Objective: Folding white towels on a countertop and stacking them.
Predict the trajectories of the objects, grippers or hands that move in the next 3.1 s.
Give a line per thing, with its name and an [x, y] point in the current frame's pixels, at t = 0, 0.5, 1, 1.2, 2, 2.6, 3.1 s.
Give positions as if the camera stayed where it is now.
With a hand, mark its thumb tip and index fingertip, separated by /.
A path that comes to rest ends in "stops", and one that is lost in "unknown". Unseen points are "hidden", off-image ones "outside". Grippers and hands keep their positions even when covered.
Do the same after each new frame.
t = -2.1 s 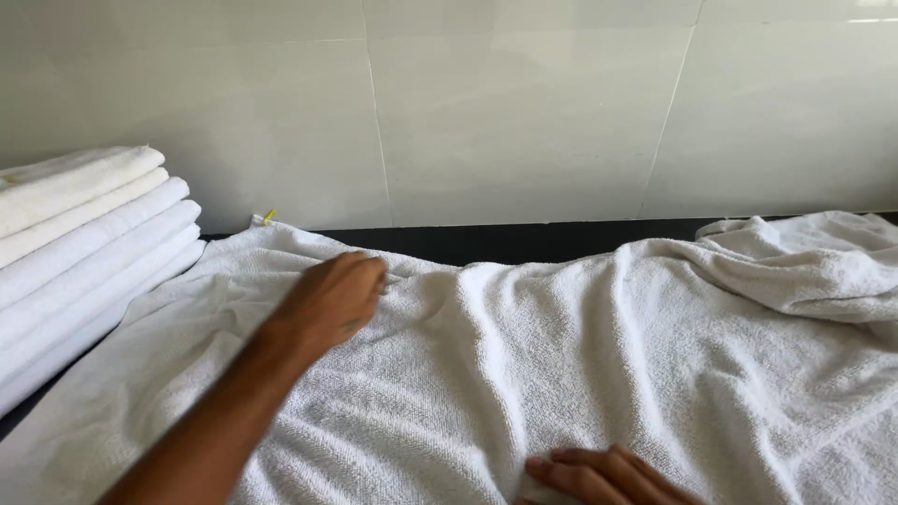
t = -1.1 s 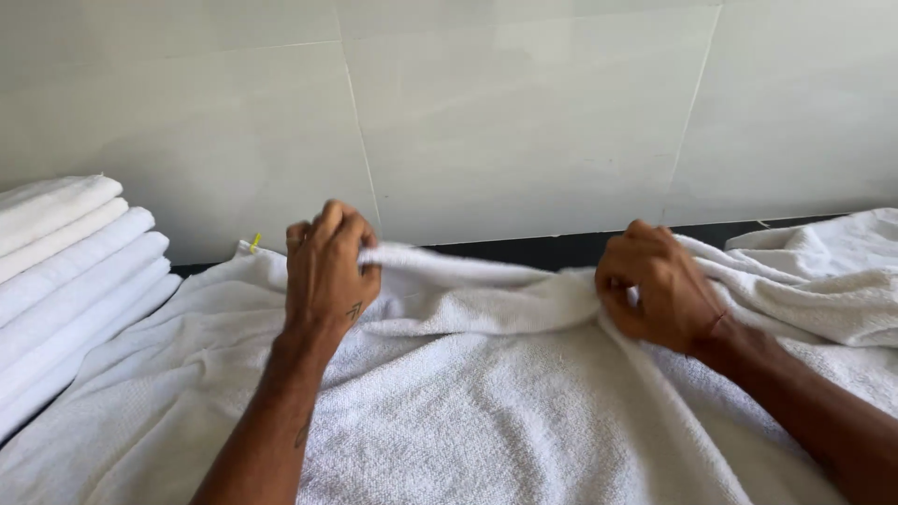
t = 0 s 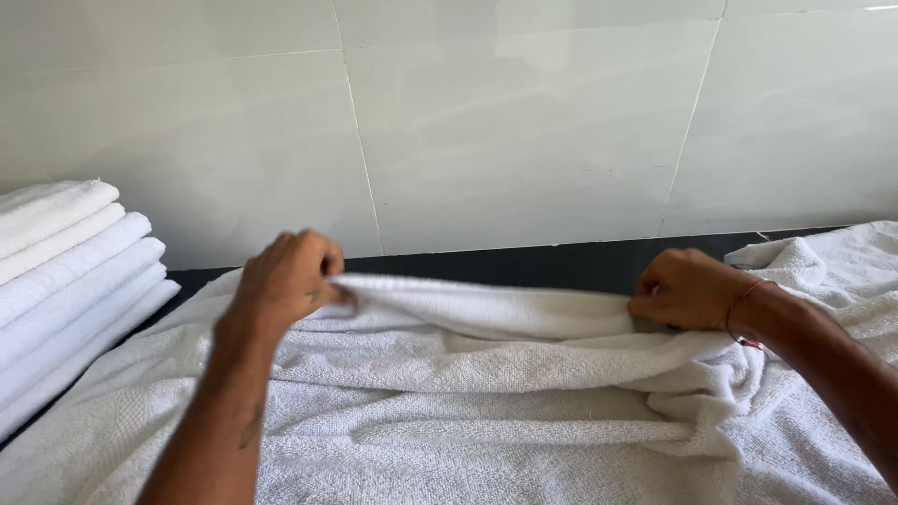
large white terry towel: [526, 407] [536, 389] [541, 387] [533, 382] [551, 382] [559, 355] [579, 362]
left hand: [353, 306]/[333, 283] [441, 309]/[391, 273] [397, 305]/[344, 274] [399, 301]/[348, 278] [510, 272]/[524, 269] [530, 244]/[512, 195] [543, 282]/[507, 252]
right hand: [633, 299]/[642, 310] [645, 267]/[649, 224] [682, 284]/[690, 266] [723, 265]/[723, 262] [815, 264]/[835, 283] [859, 234]/outside [809, 274]/[809, 265]

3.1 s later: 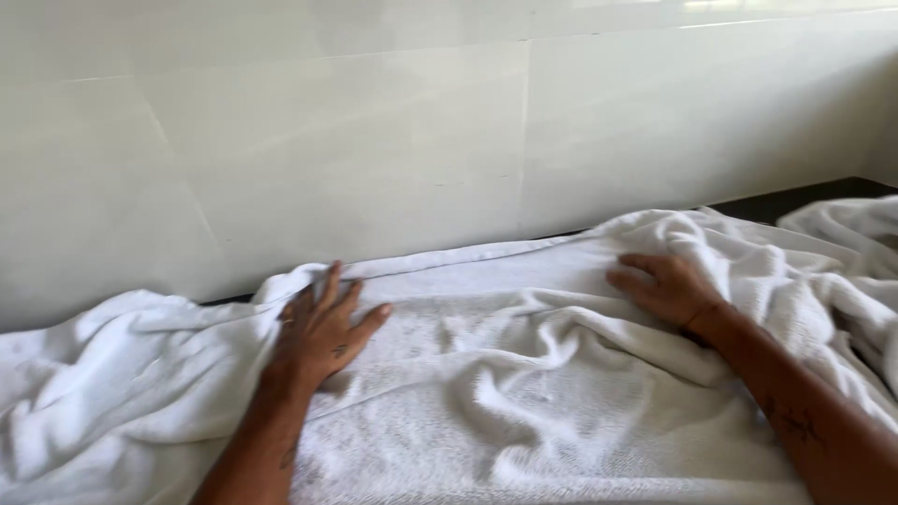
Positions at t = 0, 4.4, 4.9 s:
right hand: [618, 268]/[623, 257] [657, 225]/[664, 216] [592, 295]/[589, 270]

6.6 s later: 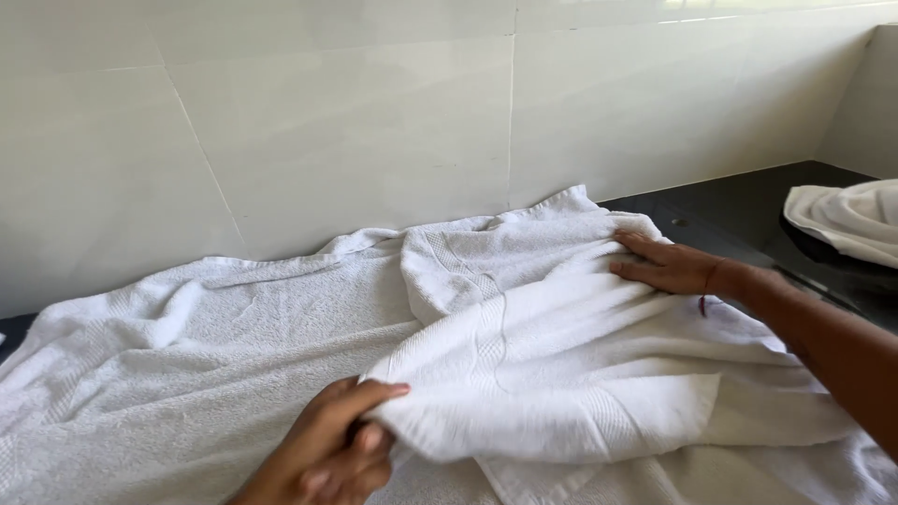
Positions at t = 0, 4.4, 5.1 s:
large white terry towel: [442, 379] [431, 393] [435, 357]
left hand: [367, 400]/[392, 395] outside/[536, 500] [485, 398]/[424, 326]
right hand: [614, 268]/[616, 234] [607, 316]/[602, 307] [456, 269]/[471, 269]

